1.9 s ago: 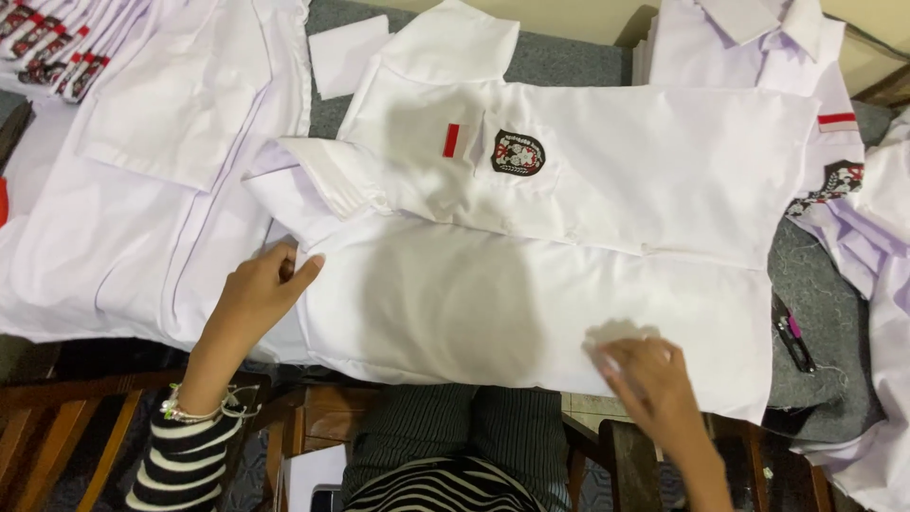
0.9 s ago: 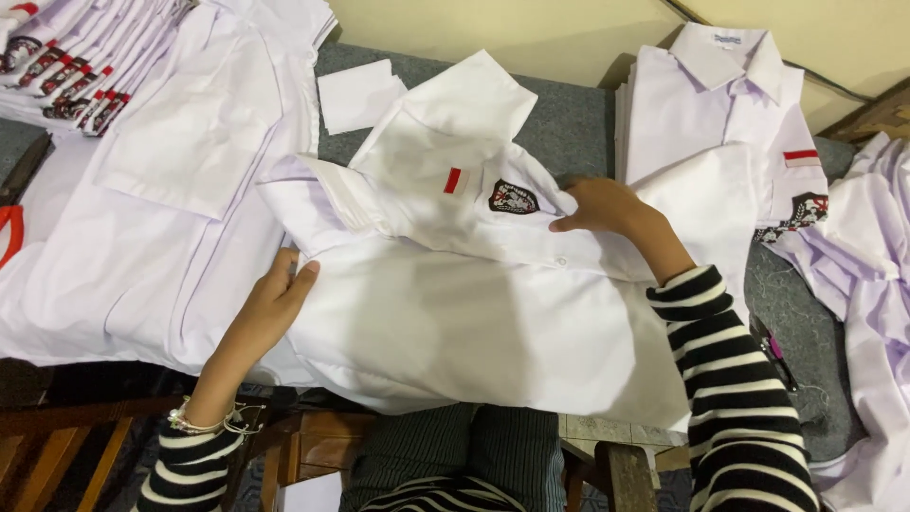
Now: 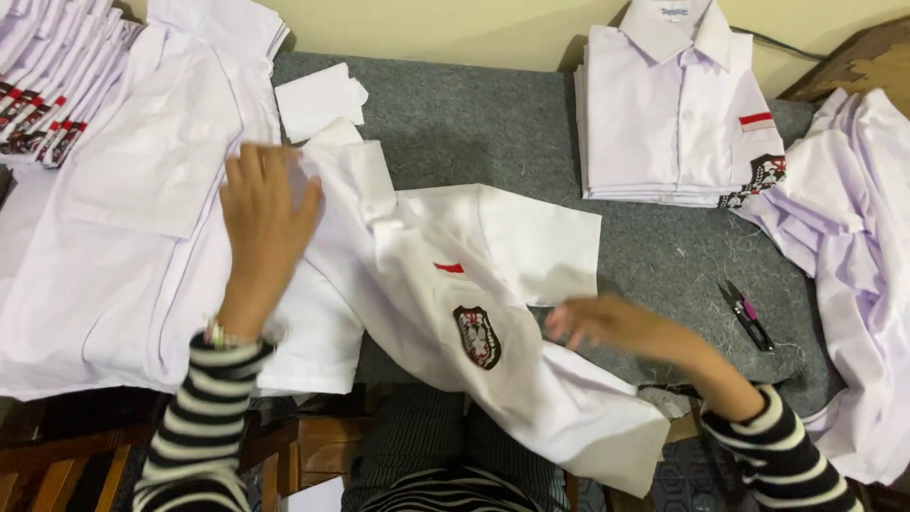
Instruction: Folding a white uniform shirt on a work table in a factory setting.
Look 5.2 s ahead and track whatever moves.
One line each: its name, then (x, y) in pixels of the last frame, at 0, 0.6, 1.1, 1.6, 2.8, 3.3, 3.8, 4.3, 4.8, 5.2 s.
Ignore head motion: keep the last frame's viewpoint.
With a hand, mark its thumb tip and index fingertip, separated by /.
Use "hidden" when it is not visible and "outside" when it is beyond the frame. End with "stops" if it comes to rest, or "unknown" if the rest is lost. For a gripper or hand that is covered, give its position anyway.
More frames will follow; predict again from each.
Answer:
white short-sleeved uniform shirt with pocket badge: (452, 316) (450, 318) (471, 358) (472, 349) (482, 314) (486, 304) (486, 300) (485, 296) (483, 293) (483, 304)
left hand: (314, 183)/(290, 160) (401, 346)/(400, 360) (322, 446)/(300, 471) (298, 267)/(290, 279) (486, 144)/(490, 165) (508, 194)/(495, 190) (499, 160)/(473, 131) (495, 151)/(475, 170) (470, 130)/(462, 158) (450, 154)/(472, 151)
right hand: (569, 317)/(550, 328) (570, 211)/(588, 209) (702, 244)/(718, 243) (702, 264)/(725, 287) (521, 172)/(515, 172) (516, 176)/(515, 181) (532, 189)/(518, 183) (525, 174)/(523, 172) (518, 190)/(508, 200) (534, 217)/(523, 230)

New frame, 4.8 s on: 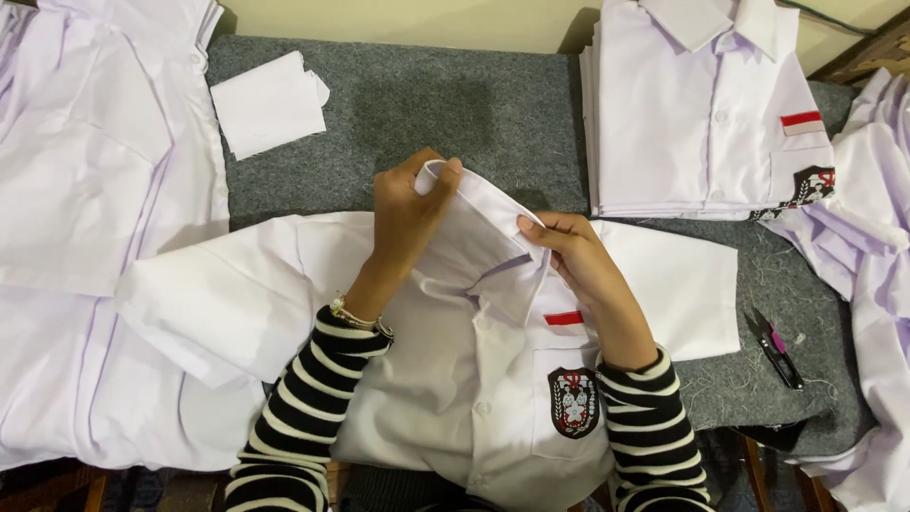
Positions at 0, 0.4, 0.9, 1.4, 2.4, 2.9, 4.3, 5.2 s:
left hand: (456, 157)/(448, 188) (432, 190)/(460, 181) (419, 178)/(429, 167) (411, 169)/(421, 169) (425, 152)/(435, 175) (424, 160)/(432, 178) (432, 146)/(439, 175) (414, 140)/(424, 161)
right hand: (517, 226)/(505, 235) (534, 242)/(522, 255) (542, 233)/(536, 241) (532, 225)/(520, 218) (549, 210)/(533, 228) (545, 220)/(530, 231) (542, 232)/(519, 243) (504, 237)/(530, 256)

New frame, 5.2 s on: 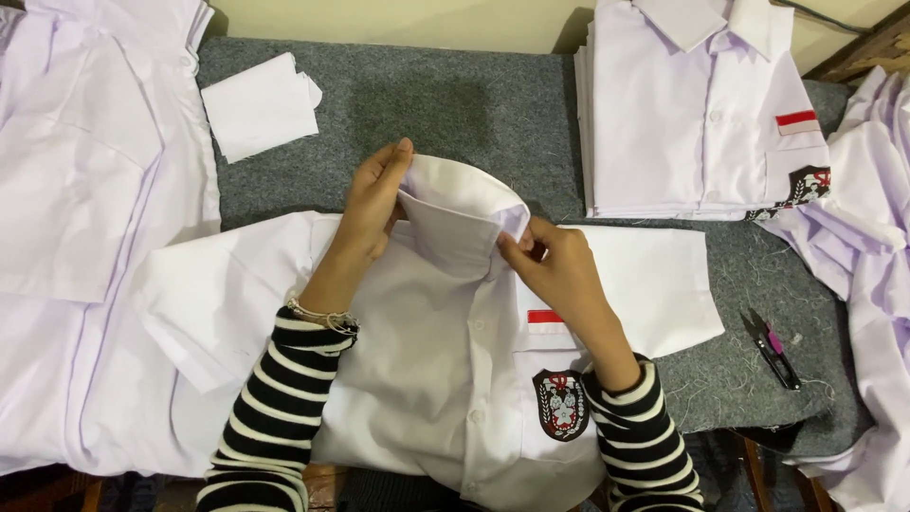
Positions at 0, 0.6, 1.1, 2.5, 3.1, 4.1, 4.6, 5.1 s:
left hand: (407, 143)/(418, 163) (451, 233)/(451, 162) (428, 238)/(451, 172) (466, 225)/(474, 202) (443, 222)/(447, 193) (450, 208)/(475, 212) (449, 199)/(467, 189) (441, 184)/(449, 187)
right hand: (499, 240)/(525, 259) (513, 243)/(514, 195) (499, 239)/(500, 215) (523, 214)/(526, 214) (550, 200)/(554, 201) (552, 199)/(550, 191) (468, 269)/(458, 276) (443, 290)/(449, 302)

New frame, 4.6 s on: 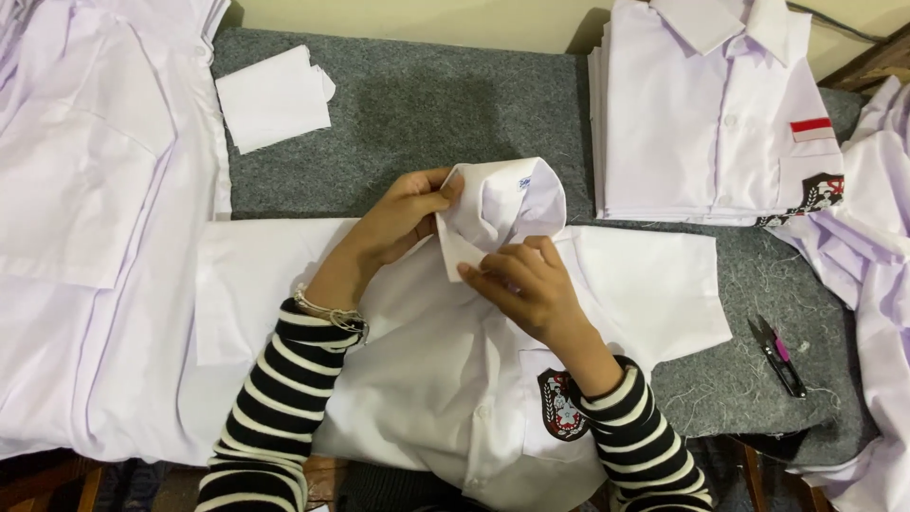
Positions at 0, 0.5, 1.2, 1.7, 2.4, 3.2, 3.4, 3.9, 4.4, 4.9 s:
left hand: (459, 196)/(477, 186) (451, 181)/(459, 185) (461, 178)/(469, 209) (475, 214)/(485, 164) (457, 214)/(482, 219) (432, 177)/(427, 197) (454, 202)/(450, 208) (459, 196)/(437, 208) (460, 183)/(443, 133) (461, 219)/(492, 193)
right hand: (478, 266)/(467, 273) (451, 287)/(458, 298) (529, 213)/(539, 204) (476, 262)/(498, 247) (463, 263)/(493, 268) (480, 258)/(496, 252) (474, 265)/(494, 248) (473, 252)/(491, 249) (482, 249)/(490, 251) (516, 220)/(528, 186)

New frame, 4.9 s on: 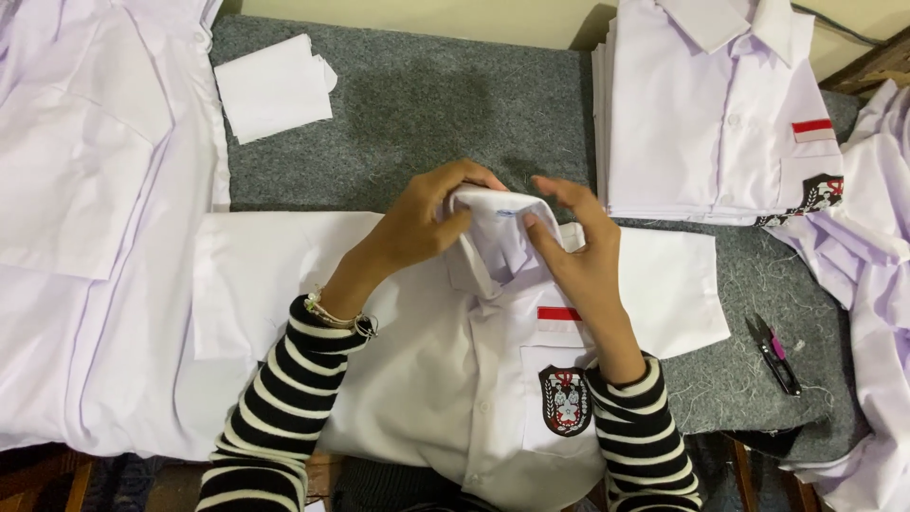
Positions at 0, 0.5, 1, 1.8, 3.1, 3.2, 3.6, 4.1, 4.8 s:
left hand: (468, 213)/(499, 187) (500, 213)/(505, 202) (497, 219)/(516, 212) (431, 209)/(477, 179) (447, 182)/(451, 180) (445, 179)/(447, 175) (437, 176)/(444, 174) (445, 173)/(455, 166) (443, 159)/(442, 164)
right hand: (523, 215)/(536, 180) (527, 215)/(529, 203) (539, 215)/(544, 216) (552, 210)/(544, 244) (529, 167)/(531, 159) (523, 169)/(526, 156) (550, 197)/(528, 162) (533, 199)/(519, 176) (526, 176)/(524, 186)

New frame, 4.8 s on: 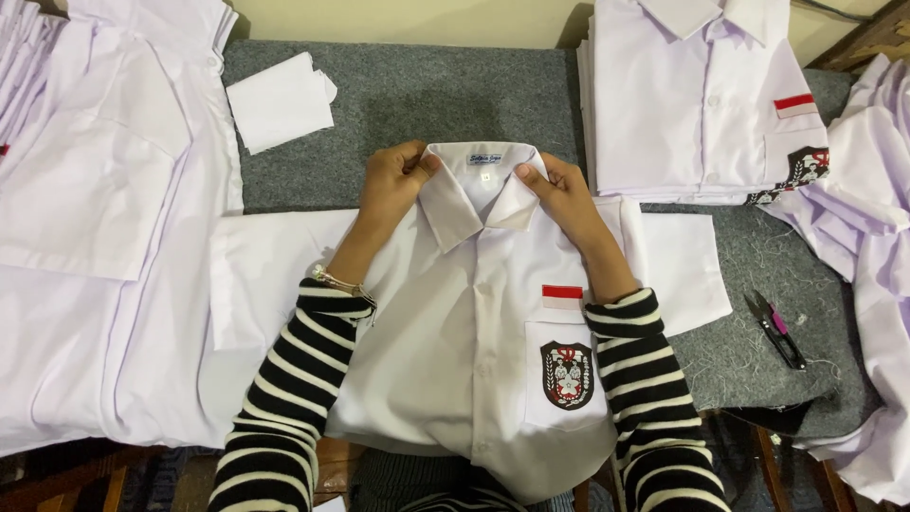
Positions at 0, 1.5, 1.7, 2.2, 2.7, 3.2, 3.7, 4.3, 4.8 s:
white short-sleeved uniform shirt with pocket badge: (483, 341) (484, 342) (483, 341) (480, 336) (482, 337) (478, 319) stops
left hand: (438, 156)/(438, 162) (436, 156)/(441, 161) (436, 151)/(440, 157) (479, 197)/(490, 179) (388, 209)/(374, 209) (310, 179)/(297, 183) (462, 195)/(443, 151) (461, 200)/(445, 158) (464, 190)/(456, 145)
right hand: (515, 165)/(514, 175) (528, 155)/(515, 154) (524, 151)/(509, 151) (514, 160)/(514, 157) (578, 204)/(587, 211) (530, 172)/(536, 171) (481, 186)/(495, 151) (474, 187)/(485, 151) (473, 184)/(471, 149)

